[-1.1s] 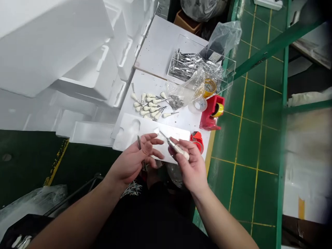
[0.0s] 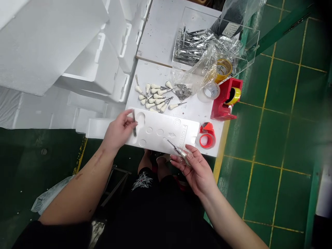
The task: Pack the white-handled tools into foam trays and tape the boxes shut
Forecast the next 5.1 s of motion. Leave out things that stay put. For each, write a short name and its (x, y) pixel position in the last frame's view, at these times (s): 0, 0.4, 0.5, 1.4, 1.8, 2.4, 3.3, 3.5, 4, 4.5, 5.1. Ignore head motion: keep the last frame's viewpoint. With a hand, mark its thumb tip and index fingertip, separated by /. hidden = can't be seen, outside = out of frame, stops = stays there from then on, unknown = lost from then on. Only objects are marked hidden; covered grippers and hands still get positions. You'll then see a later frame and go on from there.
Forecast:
white-handled screwdriver: (179, 151) (181, 154) (182, 154) (163, 161) (137, 128) (134, 121) hidden hidden hidden (134, 122) (137, 121)
flat metal tool: (134, 124) (136, 131) stops
left hand: (136, 122)/(134, 113) (142, 134)/(141, 128) (142, 137)/(141, 128) (156, 168)/(160, 160) (129, 144)/(129, 133) (129, 127)/(131, 113) (152, 126)/(155, 108) (152, 125)/(153, 107) (138, 125)/(138, 113) (137, 126)/(137, 118) (140, 126)/(139, 125)
right hand: (188, 154)/(187, 147) (190, 155)/(188, 149) (191, 155)/(189, 150) (162, 164)/(160, 156) (138, 122)/(143, 120) (139, 120)/(141, 107) (242, 109)/(247, 103) (226, 105)/(232, 93) (140, 120)/(140, 115) (140, 121)/(135, 115) (144, 120)/(142, 114)

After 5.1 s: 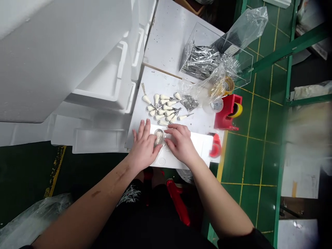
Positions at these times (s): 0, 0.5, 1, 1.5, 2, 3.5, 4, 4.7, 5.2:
white-handled screwdriver: (158, 139) (158, 139) (147, 141) (135, 142) (140, 143) (150, 137) (146, 135) (158, 140) (157, 141)
right hand: (167, 140)/(165, 133) (163, 140)/(161, 134) (162, 144)/(159, 144) (159, 141)/(159, 143) (160, 144)/(159, 145) (159, 142)/(161, 145) (159, 139)/(162, 142) (168, 136)/(162, 134) (157, 132)/(158, 125)

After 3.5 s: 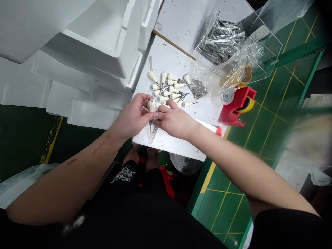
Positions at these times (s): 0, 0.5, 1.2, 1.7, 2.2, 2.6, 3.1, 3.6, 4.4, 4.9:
white-handled screwdriver: (151, 113) (146, 111) (157, 120) (153, 120) hidden hidden hidden (153, 122) (152, 133) (115, 121)
left hand: (156, 115)/(152, 100) (153, 113)/(148, 97) (162, 125)/(162, 113) (163, 120)/(155, 93) (175, 123)/(174, 105) (174, 121)/(172, 102) (165, 118)/(162, 98) (143, 128)/(142, 108) (147, 140)/(150, 141) (113, 128)/(114, 127)
right hand: (160, 121)/(161, 125) (160, 118)/(162, 122) (170, 117)/(163, 114) (159, 111)/(161, 105) (262, 115)/(262, 108) (247, 114)/(252, 109) (191, 126)/(193, 109) (157, 116)/(160, 113) (159, 129)/(160, 123) (158, 115)/(155, 122)

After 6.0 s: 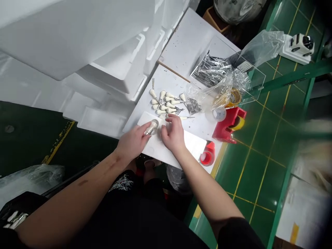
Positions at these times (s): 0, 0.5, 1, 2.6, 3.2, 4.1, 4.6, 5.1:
short piece of yellowish tape: hidden hidden hidden (227, 150) (206, 185) (149, 136) hidden hidden
left hand: (149, 135)/(150, 123) (143, 137)/(137, 123) (168, 125)/(170, 114) unknown
right hand: (162, 127)/(160, 121) (154, 131)/(152, 125) (245, 134)/(252, 129) (227, 151)/(228, 153) (207, 194)/(210, 194) (151, 134)/(153, 137) (155, 145)/(161, 146) (147, 134)/(158, 117)

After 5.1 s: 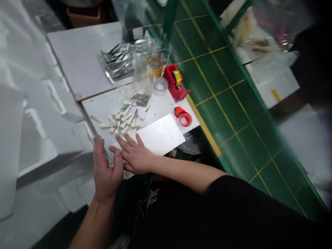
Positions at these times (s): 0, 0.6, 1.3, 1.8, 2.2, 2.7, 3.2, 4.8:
orange handheld tape dispenser: (183, 117) (192, 116) (211, 116) (184, 107) (185, 115) stops
strip of clear tape: hidden hidden (197, 112) (190, 106) (223, 129) (177, 194) (166, 185) (167, 156)
right hand: (125, 159)/(118, 142) (200, 115)/(196, 109) (224, 113)/(215, 107) (198, 104)/(193, 100) (195, 114)/(195, 111) (198, 171)/(180, 177) (181, 184)/(172, 182) (167, 157)/(166, 155)

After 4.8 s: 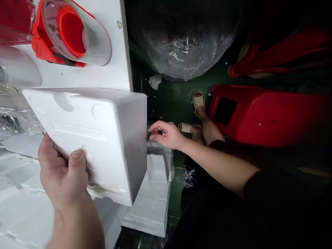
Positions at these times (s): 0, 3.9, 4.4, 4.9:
white-handled screwdriver: hidden (202, 156) (130, 122) (134, 121)
flat metal tool: hidden hidden (57, 157) (47, 142)
white foam box: hidden (141, 161) (96, 185) (97, 177)
orange handheld tape dispenser: (70, 35) (70, 35) (70, 35) (88, 43)
right hand: (149, 137)/(149, 133) (87, 120)/(121, 128) (60, 190)/(85, 169) (72, 34)/(63, 22)

